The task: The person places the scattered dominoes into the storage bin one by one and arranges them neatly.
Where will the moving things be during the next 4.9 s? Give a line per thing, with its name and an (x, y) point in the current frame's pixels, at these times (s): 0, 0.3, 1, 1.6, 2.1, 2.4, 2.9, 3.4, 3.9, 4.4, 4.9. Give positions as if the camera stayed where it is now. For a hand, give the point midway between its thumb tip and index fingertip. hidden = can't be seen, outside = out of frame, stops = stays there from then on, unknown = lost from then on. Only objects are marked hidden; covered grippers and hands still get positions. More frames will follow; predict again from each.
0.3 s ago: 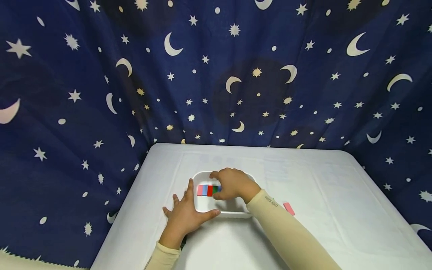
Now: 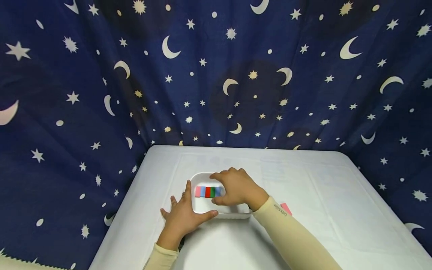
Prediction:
right hand: (218, 190) (223, 191) (259, 192) (270, 190) (273, 191) (272, 197) (273, 201) stops

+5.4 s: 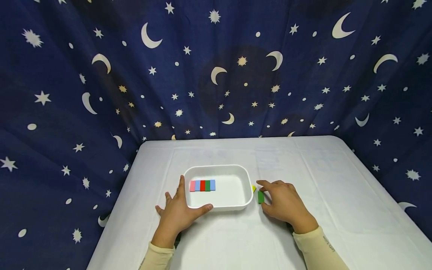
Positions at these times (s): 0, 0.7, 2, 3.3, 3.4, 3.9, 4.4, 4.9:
green domino: (261, 197) (264, 186) (251, 176) (203, 164) (201, 167) (207, 182) (215, 182) (215, 184)
right hand: (267, 193) (271, 183) (258, 174) (210, 163) (208, 165) (213, 179) (221, 180) (222, 182)

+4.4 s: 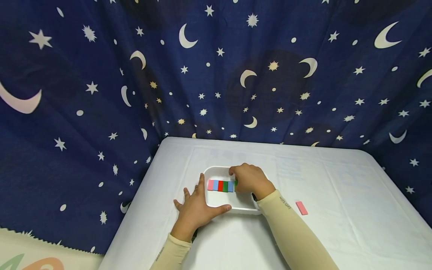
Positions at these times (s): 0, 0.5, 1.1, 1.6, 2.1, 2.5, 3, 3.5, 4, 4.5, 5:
right hand: (241, 183) (242, 185) (241, 185) (236, 186) (233, 189) (234, 186) (252, 188) (273, 191) (281, 191) (285, 187) (292, 186)

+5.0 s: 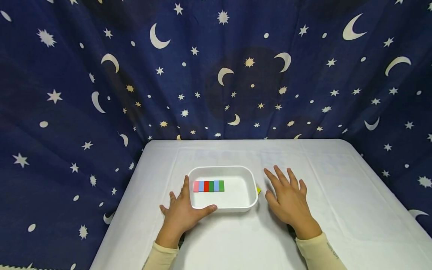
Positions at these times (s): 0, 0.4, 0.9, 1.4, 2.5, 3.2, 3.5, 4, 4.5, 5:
yellow domino: (259, 191) (259, 191) (259, 191) (261, 198) (261, 199) (263, 197) (262, 195) (262, 191) (265, 184) (262, 175)
right hand: (274, 180) (268, 193) (268, 200) (265, 201) (267, 203) (269, 197) (267, 194) (269, 189) (272, 183) (271, 175)

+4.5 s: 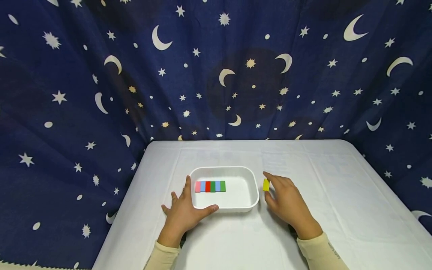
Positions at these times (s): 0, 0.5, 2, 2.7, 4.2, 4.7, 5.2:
yellow domino: (266, 184) (264, 175) (217, 161) (214, 177) (226, 185) stops
right hand: (273, 183) (272, 175) (224, 161) (220, 178) (234, 185) stops

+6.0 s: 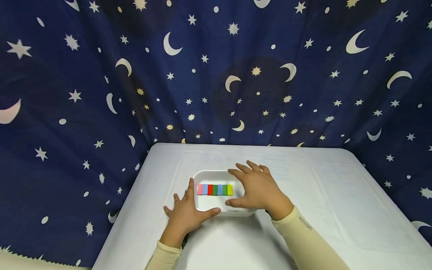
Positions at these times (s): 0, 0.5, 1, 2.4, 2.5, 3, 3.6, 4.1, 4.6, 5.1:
right hand: (235, 186) (253, 194) (273, 199) (276, 200) (276, 200) (282, 198) (296, 203) (297, 205) (293, 206) (291, 205)

